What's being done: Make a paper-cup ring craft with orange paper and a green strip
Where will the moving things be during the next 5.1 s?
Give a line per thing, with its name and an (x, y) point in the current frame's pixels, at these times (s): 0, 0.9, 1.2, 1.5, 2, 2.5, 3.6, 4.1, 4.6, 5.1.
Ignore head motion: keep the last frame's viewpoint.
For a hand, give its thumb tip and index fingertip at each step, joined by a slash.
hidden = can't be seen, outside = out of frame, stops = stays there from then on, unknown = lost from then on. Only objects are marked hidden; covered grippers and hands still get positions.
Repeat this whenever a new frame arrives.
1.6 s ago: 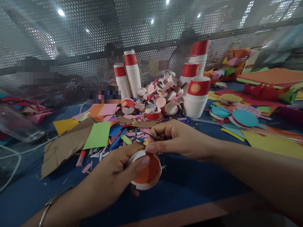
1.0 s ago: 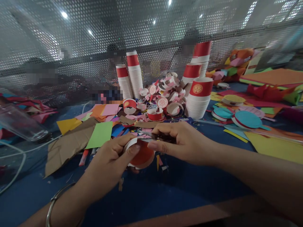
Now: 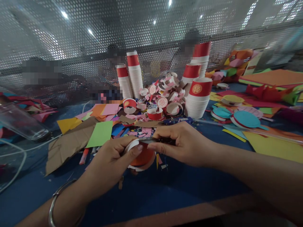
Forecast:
paper-cup ring with orange paper: (141, 156) (138, 157) (137, 155) (140, 148) (117, 135) (123, 143) (140, 149) (141, 149) (140, 149) (138, 150)
small dark scissors: (158, 141) (157, 141) (160, 134) (163, 129) (162, 145) (161, 135) (161, 135) (161, 136) (161, 138) (162, 134)
left hand: (144, 144)/(136, 160) (145, 147)/(141, 156) (144, 146)/(142, 153) (143, 143)/(141, 145) (122, 124)/(125, 130) (125, 130)/(135, 131) (137, 132)/(149, 134) (135, 141)/(143, 135) unknown
right hand: (148, 147)/(163, 152) (143, 151)/(163, 154) (145, 140)/(163, 145) (148, 133)/(160, 139) (154, 156)/(166, 153) (152, 143)/(156, 141) (152, 141)/(151, 140) (153, 143)/(152, 143) (154, 146)/(154, 149) (154, 143)/(145, 130)

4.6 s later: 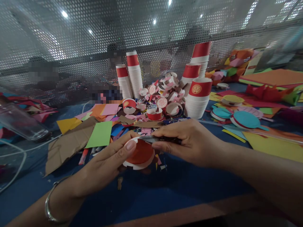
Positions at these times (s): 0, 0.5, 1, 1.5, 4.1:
paper-cup ring with orange paper: (139, 150) (137, 151) (134, 148) (133, 147) hidden
right hand: (153, 147)/(153, 150) (153, 143)/(145, 131) (154, 139)/(146, 127) (153, 142)/(148, 133) (154, 142)/(148, 136)

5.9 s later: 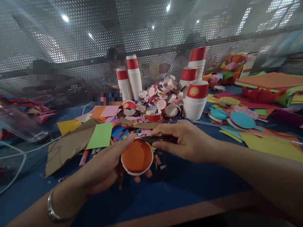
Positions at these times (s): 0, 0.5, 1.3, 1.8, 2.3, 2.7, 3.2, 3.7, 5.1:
paper-cup ring with orange paper: (137, 156) (136, 158) (137, 164) (143, 167) (141, 163) (122, 134) (113, 132) (105, 127) hidden
small dark scissors: (160, 138) (160, 139) (161, 129) (155, 141) (159, 133) (165, 129) (167, 149) (169, 149) hidden
left hand: (138, 135)/(152, 159) (138, 136)/(151, 162) (141, 141)/(153, 149) (147, 147)/(158, 161) (144, 141)/(157, 164) (120, 122)/(135, 123) (120, 125)/(123, 121) (111, 118)/(110, 118) unknown
right hand: (154, 146)/(147, 140) (154, 146)/(148, 142) (150, 137)/(148, 130) (143, 161)/(148, 147) (145, 140)/(154, 145) (155, 133)/(159, 135) (169, 152)/(168, 147) (170, 156)/(171, 150) (137, 150)/(140, 151)

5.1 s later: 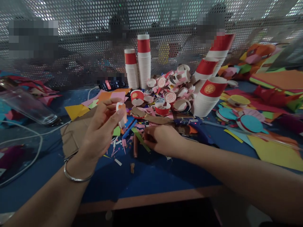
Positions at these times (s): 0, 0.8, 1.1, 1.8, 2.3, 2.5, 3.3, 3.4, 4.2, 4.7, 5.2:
paper-cup ring with orange paper: hidden (120, 120) (121, 124) hidden hidden hidden (126, 136) stops
small dark scissors: hidden hidden hidden hidden (168, 143) (168, 143) (160, 133) (159, 133) (160, 127) (156, 127) (155, 127)
green paper strip: (141, 140) (137, 135) (138, 134) (139, 126) (133, 121) (132, 120) (153, 131) (153, 131) (135, 120) stops
right hand: (145, 140)/(147, 140) (146, 139)/(147, 139) (144, 138)/(145, 135) (147, 131)/(149, 132) (174, 146)/(174, 148) (176, 147)/(176, 148) (160, 135)/(165, 137) (159, 133)/(165, 135) (156, 124)/(157, 128) (154, 126)/(156, 131) (155, 125)/(159, 133)

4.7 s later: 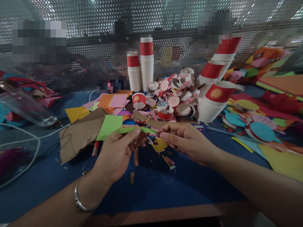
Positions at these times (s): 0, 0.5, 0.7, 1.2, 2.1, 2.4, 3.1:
green paper strip: (136, 130) (136, 130) (134, 130) (133, 131) (139, 135) (140, 137) (140, 138)
left hand: (143, 127)/(142, 128) (144, 127)/(141, 131) (142, 127)/(139, 130) (145, 132)/(137, 132) (146, 137)/(137, 122) (144, 139)/(137, 122) (141, 141)/(137, 123)
right hand: (157, 134)/(159, 138) (159, 132)/(162, 140) (160, 131)/(164, 139) (161, 128)/(167, 138) (158, 134)/(164, 143) (157, 137)/(163, 145) (157, 138)/(163, 144)

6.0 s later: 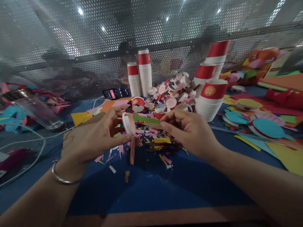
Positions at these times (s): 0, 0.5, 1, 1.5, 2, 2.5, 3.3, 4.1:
paper-cup ring with orange paper: (129, 124) (144, 134) (144, 134) (145, 135) (144, 135) (147, 140) (139, 135) (138, 132)
green paper strip: (147, 120) (143, 124) (142, 131) (141, 130) (142, 128) (140, 126) (141, 131) (137, 128)
left hand: (134, 135)/(132, 110) (152, 147)/(147, 117) (152, 150)/(150, 118) (154, 154)/(151, 117) (154, 150)/(151, 118) (155, 151)/(156, 129) (137, 124)/(146, 119) (135, 121)/(145, 112)
right hand: (158, 124)/(163, 127) (159, 126)/(158, 126) (152, 129)/(156, 135) (148, 134)/(156, 135) (150, 133)/(155, 134) (159, 128)/(156, 132) (156, 137)/(146, 132) (148, 134)/(156, 140)

